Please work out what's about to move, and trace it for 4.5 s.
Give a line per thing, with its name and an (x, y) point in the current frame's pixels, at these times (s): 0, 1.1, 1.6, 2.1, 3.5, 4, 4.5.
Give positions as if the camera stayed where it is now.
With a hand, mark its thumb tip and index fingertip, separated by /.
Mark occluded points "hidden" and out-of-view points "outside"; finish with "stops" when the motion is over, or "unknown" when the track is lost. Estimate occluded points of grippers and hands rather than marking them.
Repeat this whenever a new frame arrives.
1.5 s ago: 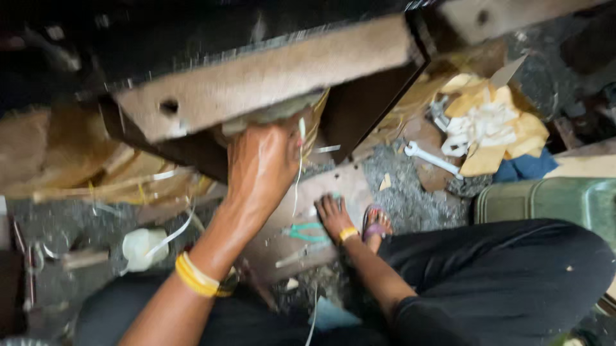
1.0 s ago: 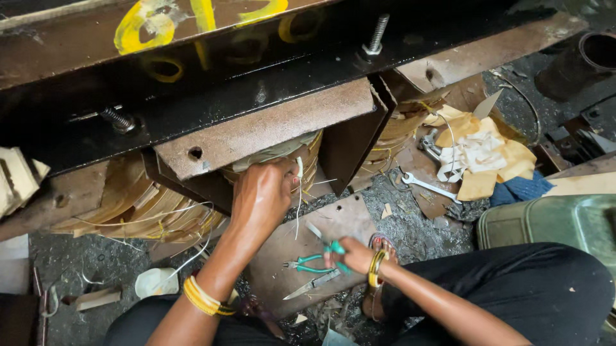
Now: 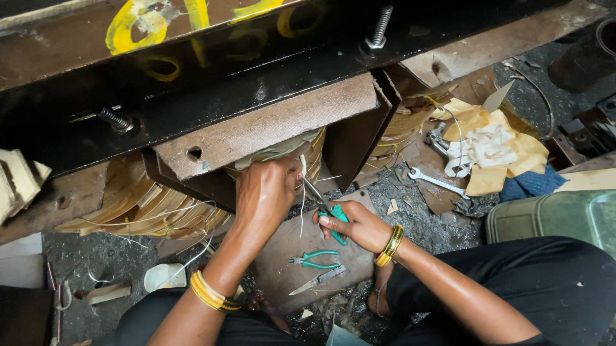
green-handled long-nose pliers: (327, 210) (323, 228) (327, 217) (312, 246) (312, 246) (316, 245) (334, 240)
left hand: (291, 176)/(296, 164) (294, 173)/(298, 165) (289, 178)/(297, 168) (293, 173)/(291, 177) (292, 185)/(292, 182) (295, 183)/(290, 181) (288, 185)/(295, 170)
right hand: (320, 220)/(317, 226) (323, 222)/(317, 247) (324, 226)/(332, 220) (309, 188)/(305, 175) (335, 199)/(321, 200) (324, 247)/(314, 227) (334, 252)/(325, 242)

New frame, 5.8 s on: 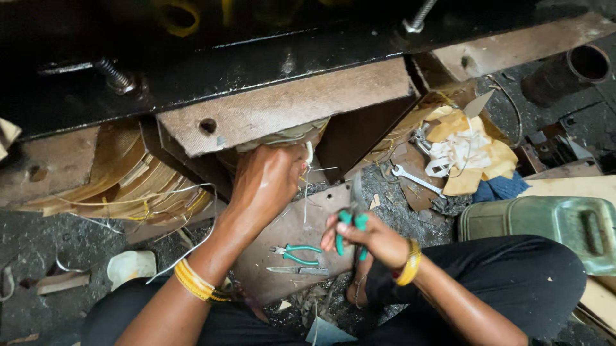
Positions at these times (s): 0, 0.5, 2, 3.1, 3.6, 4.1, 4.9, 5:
green-handled long-nose pliers: (354, 219) (328, 202) (328, 213) (330, 199) (329, 201) (328, 205) stops
right hand: (339, 230)/(328, 229) (320, 216)/(324, 226) (330, 207)/(325, 235) (334, 211)/(335, 186) (333, 209)/(335, 189) (321, 216)/(321, 207) (326, 213)/(331, 194) (325, 214)/(330, 197)

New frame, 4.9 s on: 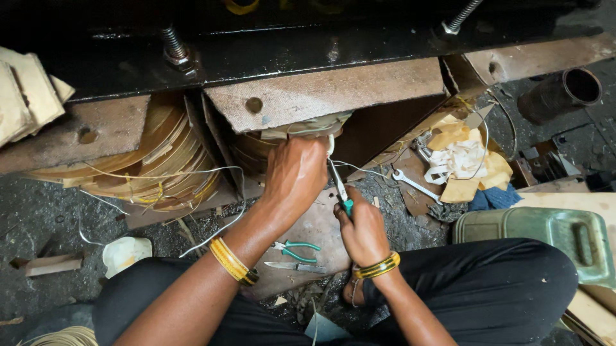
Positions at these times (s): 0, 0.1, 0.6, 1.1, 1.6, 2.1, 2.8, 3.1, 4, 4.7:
left hand: (316, 158)/(315, 160) (317, 158)/(316, 161) (318, 157)/(318, 157) (317, 154)/(323, 153) (319, 155)/(325, 149) stops
right hand: (338, 207)/(343, 189) (337, 208)/(342, 191) (326, 211)/(322, 220) (328, 213)/(319, 215) (332, 215)/(321, 212) (338, 208)/(324, 222) (333, 214)/(322, 212) (336, 214)/(325, 214) (336, 205)/(331, 224) (337, 215)/(337, 219)

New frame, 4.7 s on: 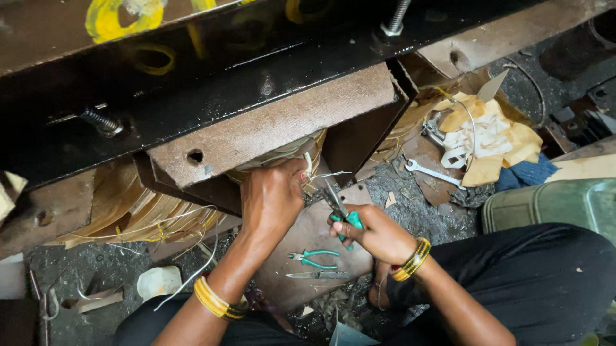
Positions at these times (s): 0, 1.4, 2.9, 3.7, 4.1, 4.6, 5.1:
green-handled long-nose pliers: (343, 214) (304, 168) (303, 201) (306, 243) (342, 233) (346, 230) (346, 230)
small green-handled wire cutters: (314, 259) (314, 259) (314, 259) (314, 259) (314, 259) (309, 261) (303, 253)
right hand: (333, 230)/(335, 233) (327, 166)/(340, 151) (291, 193)/(295, 179) (302, 240)/(301, 234) (340, 231)/(346, 212) (312, 259)/(309, 242) (292, 258)/(289, 250)

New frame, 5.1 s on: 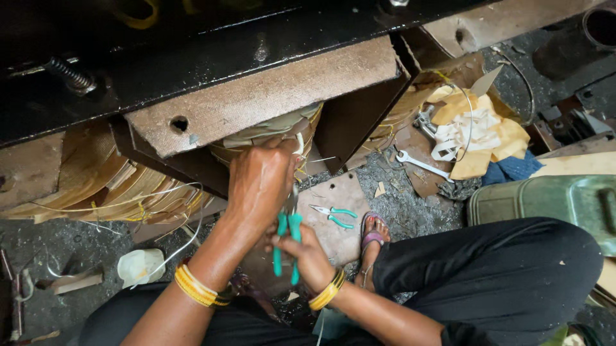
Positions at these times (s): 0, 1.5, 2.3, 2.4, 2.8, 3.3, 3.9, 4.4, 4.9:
green-handled long-nose pliers: (334, 214) (334, 214) (315, 224) (312, 219) (301, 200) (296, 186) (298, 206) (306, 165) (309, 154)
left hand: (290, 158)/(290, 154) (289, 157)/(291, 149) (292, 160)/(292, 146) (293, 157)/(292, 148) (288, 164)/(289, 156) (291, 159)/(290, 152) (285, 156)/(296, 140) (285, 158)/(296, 140) (289, 153)/(294, 146)
right hand: (278, 242)/(275, 233) (277, 244)/(283, 242) (311, 232)/(310, 228) (298, 229)/(293, 225) (288, 205)/(283, 195) (286, 191)/(304, 165) (284, 203)/(281, 208) (298, 164)/(308, 153) (295, 159)/(314, 140)

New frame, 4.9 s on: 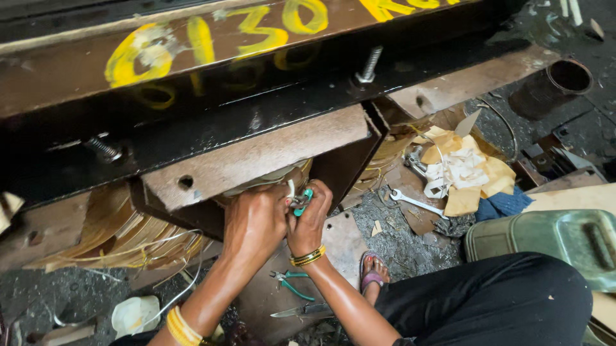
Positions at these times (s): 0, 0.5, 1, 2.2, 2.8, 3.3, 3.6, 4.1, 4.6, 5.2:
green-handled long-nose pliers: (301, 201) (312, 195) (312, 188) (305, 199) (306, 229) (313, 221) (305, 220) (302, 213) (337, 271) (353, 272)
left hand: (284, 200)/(288, 193) (284, 198)/(292, 189) (285, 197)/(294, 190) (283, 200)/(285, 190) (283, 200)/(286, 190) (277, 203)/(280, 195) (280, 201)/(269, 186) (278, 204)/(268, 190) (285, 200)/(284, 197) (293, 277)/(283, 251)
right hand: (291, 203)/(308, 186) (299, 191)/(318, 177) (298, 186)/(314, 172) (284, 206)/(300, 196) (285, 242)/(287, 244) (295, 244)/(280, 236) (279, 239)/(269, 232) (273, 222)/(269, 225) (313, 272)/(324, 269) (323, 265)/(317, 250)

